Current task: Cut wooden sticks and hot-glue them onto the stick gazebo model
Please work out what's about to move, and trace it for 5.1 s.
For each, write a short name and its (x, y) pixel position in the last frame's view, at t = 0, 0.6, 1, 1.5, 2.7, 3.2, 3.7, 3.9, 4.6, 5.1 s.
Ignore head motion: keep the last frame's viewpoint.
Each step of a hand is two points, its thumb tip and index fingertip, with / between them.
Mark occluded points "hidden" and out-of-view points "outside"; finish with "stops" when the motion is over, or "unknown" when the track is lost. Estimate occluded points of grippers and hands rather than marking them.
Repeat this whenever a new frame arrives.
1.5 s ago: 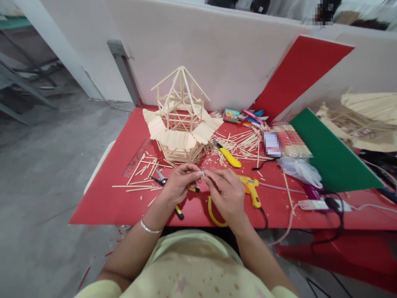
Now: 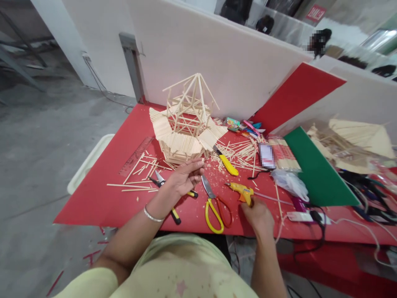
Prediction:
yellow hot glue gun: (243, 192) (257, 159) (238, 139) (230, 136) (227, 135) (228, 134) (227, 135) (231, 137) (236, 142) (236, 142)
short wooden stick piece: (203, 161) (202, 158) (201, 154) (201, 154) (201, 152) (201, 152) (201, 152) (201, 152) (202, 157) (202, 157)
left hand: (203, 164)/(201, 162) (202, 164)/(200, 160) (201, 161)/(200, 159) (200, 161)/(198, 158) (202, 157)/(201, 157) (202, 154)/(200, 154) (202, 154)/(200, 155) (202, 157)/(200, 156) (201, 162)/(200, 161) (201, 161)/(200, 160)
right hand: (245, 203)/(249, 200) (239, 173)/(257, 173) (232, 151)/(247, 141) (230, 148)/(237, 133) (232, 144)/(236, 132) (232, 143)/(237, 130) (231, 143)/(236, 130) (234, 145)/(240, 139) (237, 151)/(245, 146) (238, 151)/(245, 146)

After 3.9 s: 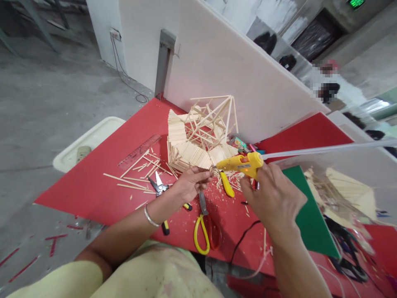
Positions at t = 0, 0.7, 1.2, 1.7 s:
right hand: (248, 175)/(256, 171) (250, 181)/(258, 178) (250, 182)/(258, 179) (251, 175)/(257, 169)

